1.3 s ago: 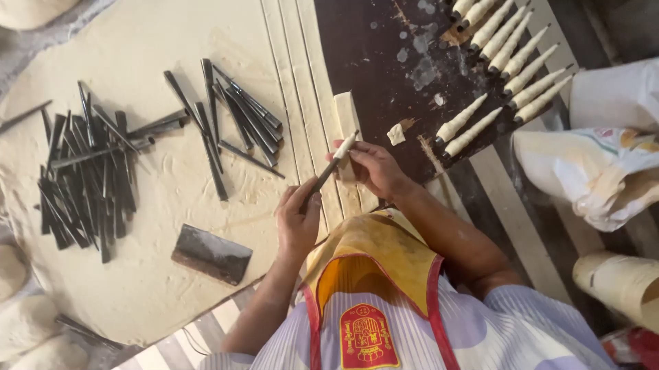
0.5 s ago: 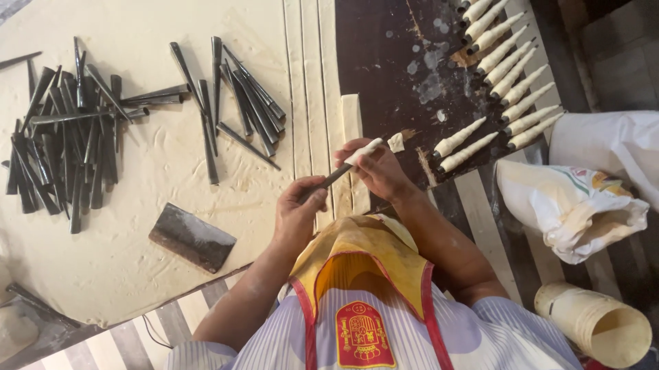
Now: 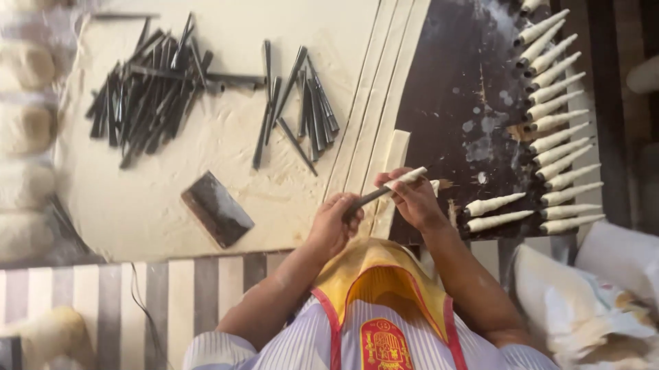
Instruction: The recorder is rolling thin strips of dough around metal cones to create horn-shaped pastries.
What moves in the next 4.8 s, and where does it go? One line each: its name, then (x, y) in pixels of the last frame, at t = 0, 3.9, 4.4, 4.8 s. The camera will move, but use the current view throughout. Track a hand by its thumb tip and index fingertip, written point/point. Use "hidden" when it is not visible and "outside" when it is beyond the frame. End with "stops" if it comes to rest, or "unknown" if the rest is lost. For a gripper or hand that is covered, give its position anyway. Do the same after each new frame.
metal cone wrapped in dough: (385, 189) (347, 164) (352, 165) (347, 157)
left hand: (348, 197)/(357, 199) (323, 177)/(330, 169) (328, 183)/(333, 173) (327, 171)/(334, 165)

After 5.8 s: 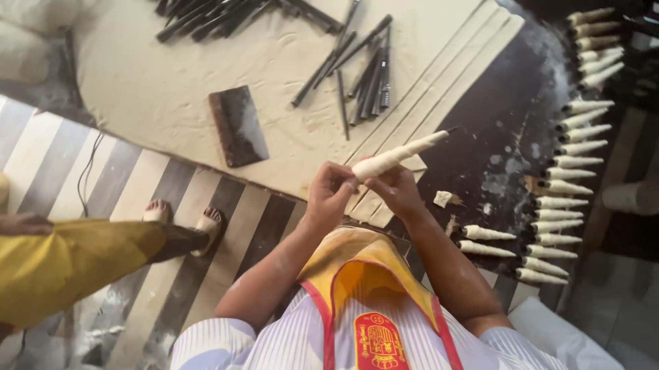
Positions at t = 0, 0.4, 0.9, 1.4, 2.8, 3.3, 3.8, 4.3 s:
metal cone wrapped in dough: (399, 155) (403, 155) (369, 185) (416, 158) (497, 221) stops
metal cone mold: (343, 105) (343, 105) (343, 105) (343, 105) (330, 123) (292, 87) (376, 160) (381, 140)
thin dough strip: (412, 162) (414, 164) (399, 173) (393, 152) (397, 164) (418, 179) (433, 175) (414, 185)
left hand: (353, 180)/(350, 176) (360, 183)/(355, 176) (354, 183)/(356, 170) (398, 182)/(400, 157) (335, 85)/(330, 68) (278, 94)/(274, 79) (384, 190)/(387, 180) (385, 176)/(382, 173)
right hand: (369, 180)/(367, 162) (371, 185)/(368, 173) (352, 200)/(350, 198) (385, 188)/(379, 176) (387, 192)/(391, 186) (439, 167)/(432, 162) (447, 170)/(449, 158) (439, 195)/(439, 180)

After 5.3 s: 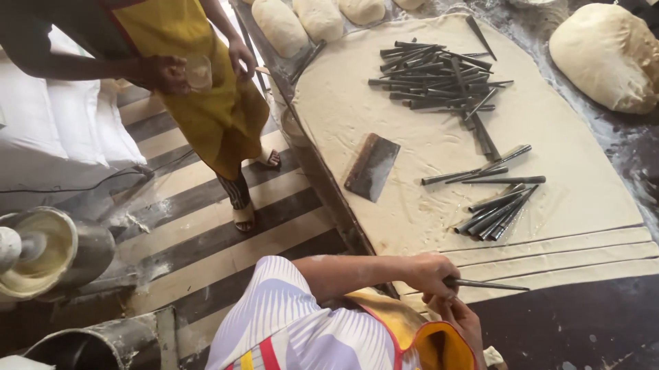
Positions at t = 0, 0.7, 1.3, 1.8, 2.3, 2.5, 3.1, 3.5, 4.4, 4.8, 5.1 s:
metal cone mold: (484, 285) (452, 218) (437, 283) (433, 282) (419, 287) (422, 287) (441, 286) (440, 293) (446, 293) (460, 285) (464, 288)
thin dough strip: hidden (454, 307) (442, 308) (453, 302) (449, 300) (452, 296) (463, 297) (466, 291) (471, 295) (470, 301) (468, 309)
left hand: (451, 296)/(449, 293) (438, 236)/(453, 233) (414, 281)/(420, 276) (417, 281)/(420, 276) (402, 283)/(407, 287) (412, 281)/(421, 290) (412, 289)/(421, 283) (428, 295)/(437, 301) (424, 288)/(427, 284) stops
right hand: (443, 298)/(433, 293) (468, 299)/(460, 295) (451, 285)/(451, 278) (456, 291)/(448, 283) (454, 284)/(448, 275) (458, 283)/(451, 277) (462, 287)/(460, 275) (470, 290)/(468, 270) (463, 290)/(457, 275) stops

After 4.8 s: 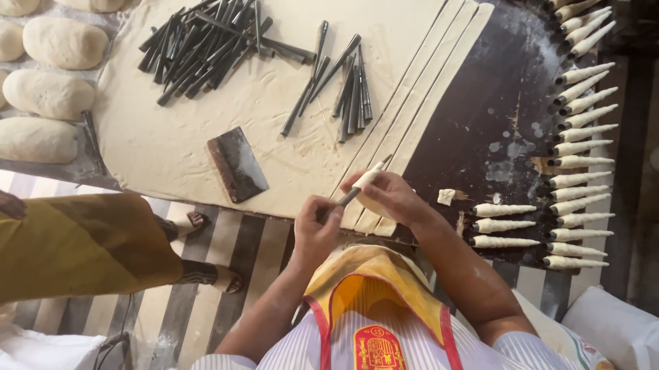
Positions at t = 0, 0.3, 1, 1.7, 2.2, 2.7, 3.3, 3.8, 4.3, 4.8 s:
metal cone mold: (360, 185) (367, 183) (355, 192) (358, 185) (359, 183) (349, 174) (339, 168) (372, 179) (373, 181) (380, 183)
thin dough strip: (371, 197) (375, 203) (380, 203) (367, 203) (373, 208) (371, 188) (349, 178) (374, 181) (373, 185) (376, 189)
left hand: (340, 210)/(338, 208) (342, 211)/(341, 205) (331, 209)/(334, 206) (339, 213)/(337, 204) (342, 209)/(340, 201) (330, 197)/(334, 194) (320, 202)/(315, 191) (345, 211)/(342, 199) (339, 208)/(338, 201) (337, 203)/(340, 202)
right hand: (366, 187)/(351, 182) (365, 186)/(352, 183) (375, 170)/(363, 170) (366, 183)/(354, 180) (367, 179)/(356, 173) (359, 167)/(349, 156) (356, 167)/(339, 156) (372, 180)/(360, 168) (367, 190)/(352, 182) (372, 195)/(362, 181)

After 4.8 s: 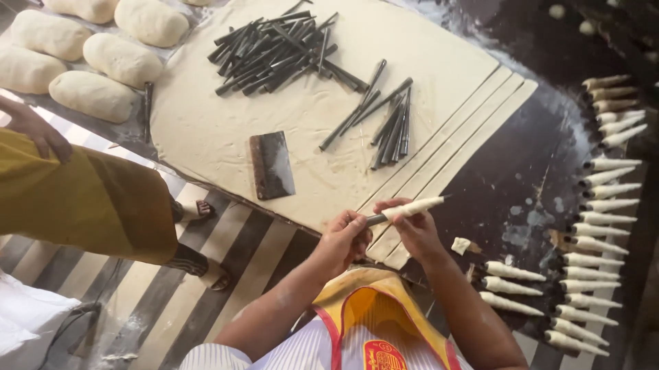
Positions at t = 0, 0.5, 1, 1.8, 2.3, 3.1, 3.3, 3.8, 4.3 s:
metal cone mold: (404, 210) (408, 211) (413, 215) (408, 212) (409, 210) (420, 201) (404, 206) (399, 191) (406, 201)
thin dough strip: (399, 214) (400, 214) (399, 219) (387, 239) (390, 239) (402, 241) (383, 258) (378, 237) (378, 245)
left hand: (360, 218)/(362, 218) (364, 218)/(364, 217) (364, 216)/(366, 217) (361, 222)/(362, 219) (371, 222)/(371, 220) (379, 223)/(377, 219) (367, 223)/(368, 226) (367, 223)/(362, 220) (366, 224)/(362, 218)
right hand: (394, 218)/(388, 204) (392, 220)/(389, 204) (388, 224)/(386, 207) (381, 229)/(376, 212) (390, 224)/(384, 209) (398, 226)/(396, 215) (386, 230)/(386, 226) (380, 225)/(379, 215) (375, 227)/(372, 220)

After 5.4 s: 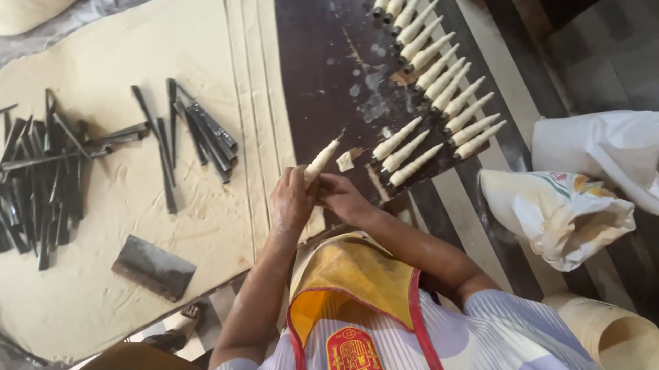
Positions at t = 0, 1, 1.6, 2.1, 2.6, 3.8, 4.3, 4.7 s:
metal cone mold: (322, 159) (378, 119) (378, 119) (378, 119) (378, 119) (378, 119) hidden hidden
metal cone mold: (167, 183) (167, 183) (130, 115) (17, 184) (140, 225) hidden outside outside
thin dough strip: (314, 219) hidden (302, 189) (290, 176) (278, 163) (231, 211) (250, 244) (301, 246)
left hand: (318, 181)/(305, 167) (287, 130)/(271, 116) (171, 147)/(166, 141) (103, 196)/(93, 184) (253, 195)/(243, 188) outside (116, 244)/(123, 240) (267, 224)/(259, 217)
right hand: (314, 194)/(304, 185) (371, 154)/(362, 148) (305, 176)/(303, 166) (298, 158)/(300, 149) (274, 159)/(271, 160) (341, 191)/(340, 194) (345, 186)/(341, 174) (282, 187)/(279, 186)

